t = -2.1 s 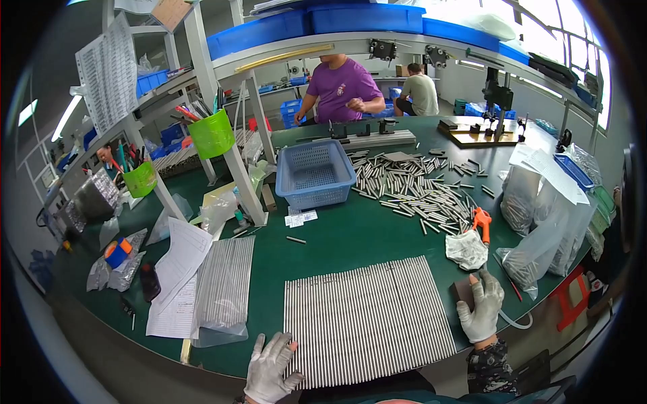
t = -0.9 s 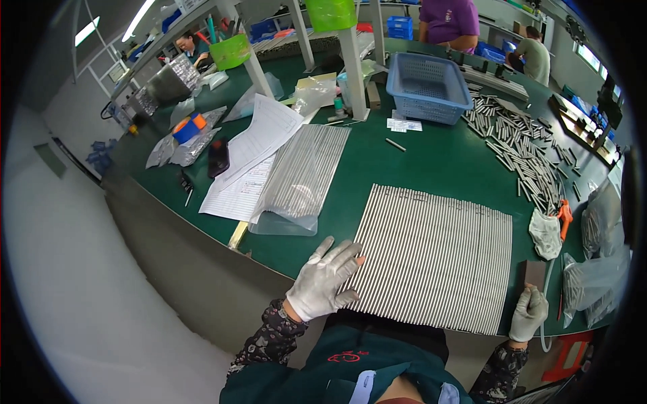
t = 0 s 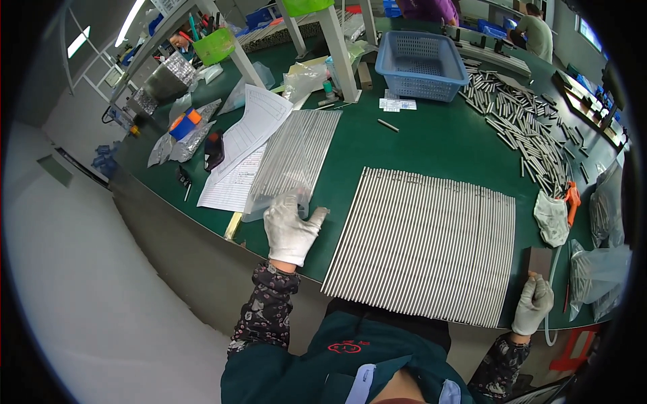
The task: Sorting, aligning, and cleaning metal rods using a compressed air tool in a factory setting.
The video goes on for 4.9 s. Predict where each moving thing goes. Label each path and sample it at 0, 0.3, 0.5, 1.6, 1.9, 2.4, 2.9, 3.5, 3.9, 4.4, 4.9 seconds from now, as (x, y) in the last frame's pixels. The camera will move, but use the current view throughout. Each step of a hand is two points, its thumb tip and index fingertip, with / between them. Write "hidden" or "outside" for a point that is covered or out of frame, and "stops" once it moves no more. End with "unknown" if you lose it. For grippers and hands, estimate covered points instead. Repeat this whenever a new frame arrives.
clear plastic bag of long metal rods: (295, 162) (295, 160) (296, 160) (308, 169) (312, 169) (309, 168) (306, 169) (311, 168) (310, 171) stops
left hand: (323, 210)/(298, 192) (302, 196)/(297, 201) (304, 192)/(300, 197) (319, 213)/(300, 176) (322, 217)/(312, 175) (342, 208)/(325, 173) (334, 214)/(321, 170) (333, 229)/(335, 176) (339, 224)/(330, 172) (338, 222)/(332, 176) (332, 221)/(330, 176)

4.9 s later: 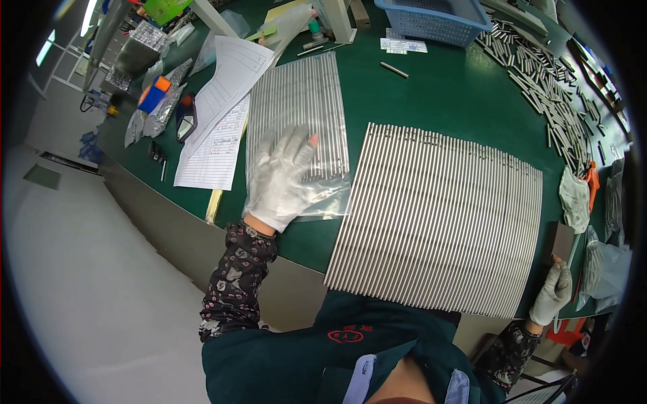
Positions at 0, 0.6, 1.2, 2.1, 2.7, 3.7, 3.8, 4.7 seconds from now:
left hand: (330, 187)/(325, 134) (343, 175)/(332, 127) (340, 191)/(329, 146) (254, 178)/(245, 172) (262, 191)/(256, 195) (257, 207)/(251, 204) (260, 206)/(253, 204) (262, 200)/(255, 195)
right hand: (556, 267)/(557, 260) (558, 266)/(556, 261) (556, 259)/(555, 255) (412, 266)/(409, 246) (281, 198)/(282, 158) (270, 178)/(269, 134) stops

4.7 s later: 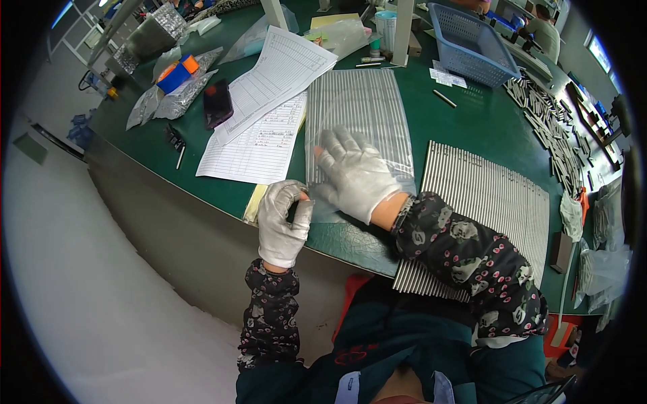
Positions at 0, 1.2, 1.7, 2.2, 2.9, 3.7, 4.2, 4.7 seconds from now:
clear plastic bag of long metal rods: (358, 138) (359, 137) (357, 135) (351, 154) (369, 175) (351, 163) stops
row of long metal rods: (480, 209) (480, 209) (480, 209) (480, 209) (480, 209) (480, 209) (488, 239) (486, 239)
left hand: (309, 204)/(302, 197) (317, 202)/(302, 183) (298, 177)/(293, 172) (285, 199)/(283, 195) (319, 261)/(300, 246) (287, 196)/(281, 174) (289, 198)/(283, 179) (291, 200)/(284, 182)
right hand: (321, 184)/(322, 141) (408, 224)/(398, 205) (385, 200)/(407, 166) (398, 205)/(396, 199) (527, 234)/(528, 226) (530, 304)/(534, 297) (522, 307)/(530, 304) (520, 310)/(527, 299)

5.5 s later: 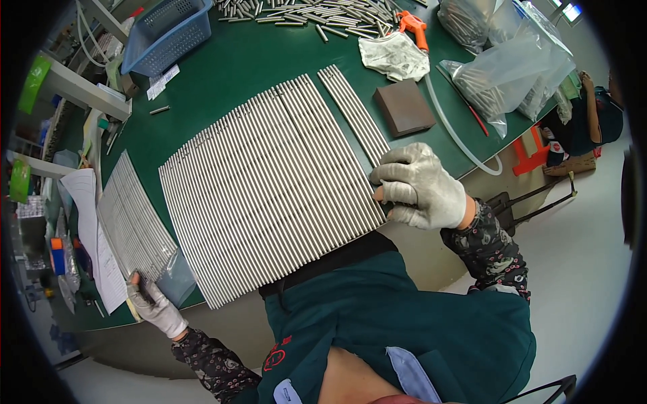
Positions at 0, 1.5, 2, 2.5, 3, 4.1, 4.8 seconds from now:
right hand: (389, 220)/(388, 200) (367, 231)/(357, 211) (361, 235)/(347, 217) (354, 240)/(338, 221) (348, 242)/(325, 226) (328, 252)/(304, 233) (317, 258)/(294, 238)

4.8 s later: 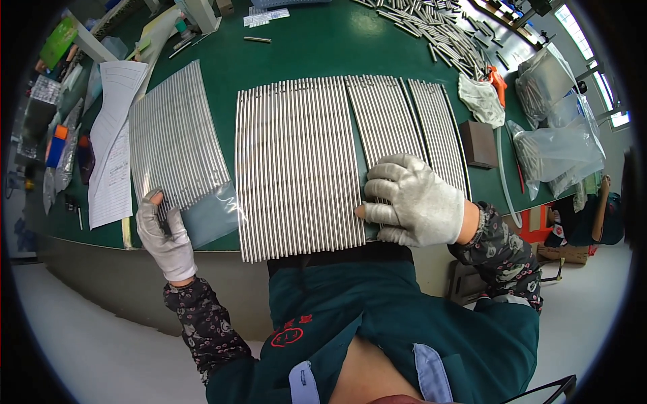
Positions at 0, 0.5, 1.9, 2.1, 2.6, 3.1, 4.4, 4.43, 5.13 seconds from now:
row of long metal rods: (346, 163) (342, 163) (339, 162) (337, 163) (330, 160) (324, 159) (306, 159) (305, 159) (298, 159)
left hand: (172, 207)/(154, 195) (172, 208)/(148, 192) (169, 209)/(148, 196) (170, 209)/(147, 195) (169, 207)/(145, 193) (168, 208)/(142, 196) (162, 210)/(139, 196) stops
right hand: (382, 236)/(369, 211) (373, 237)/(354, 209) (346, 240)/(326, 211) (342, 242)/(320, 211) (328, 244)/(306, 211) (314, 245)/(295, 212) (284, 247)/(262, 214) (283, 248)/(262, 214) (266, 249)/(246, 214)

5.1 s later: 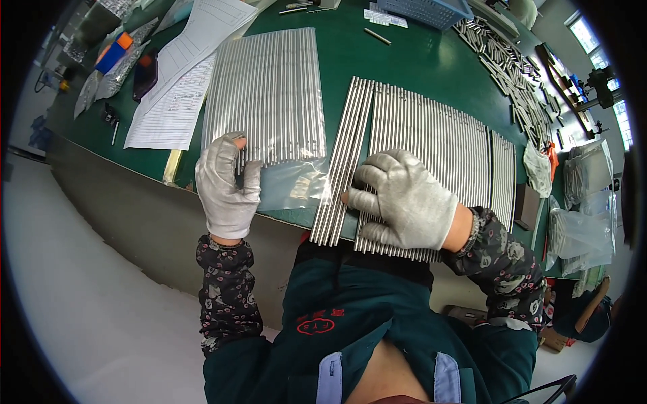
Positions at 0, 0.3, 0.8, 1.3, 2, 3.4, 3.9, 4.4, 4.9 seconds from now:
row of long metal rods: (421, 167) (418, 168) (428, 176) (433, 180) (428, 177) (415, 191) stops
left hand: (259, 159)/(237, 139) (258, 162)/(237, 141) (259, 165)/(237, 144) (311, 141)/(291, 97) (361, 136)/(361, 95) (400, 115)/(406, 83) (423, 133)/(432, 104) (400, 133)/(409, 101) (395, 143)/(414, 109)
right hand: (365, 232)/(354, 195) (357, 232)/(346, 191) (338, 223)/(323, 169) (468, 215)/(484, 183) (463, 216)/(477, 181) (450, 157)/(467, 131) (451, 162)/(468, 135) (443, 151)/(462, 125) (452, 158)/(471, 132)

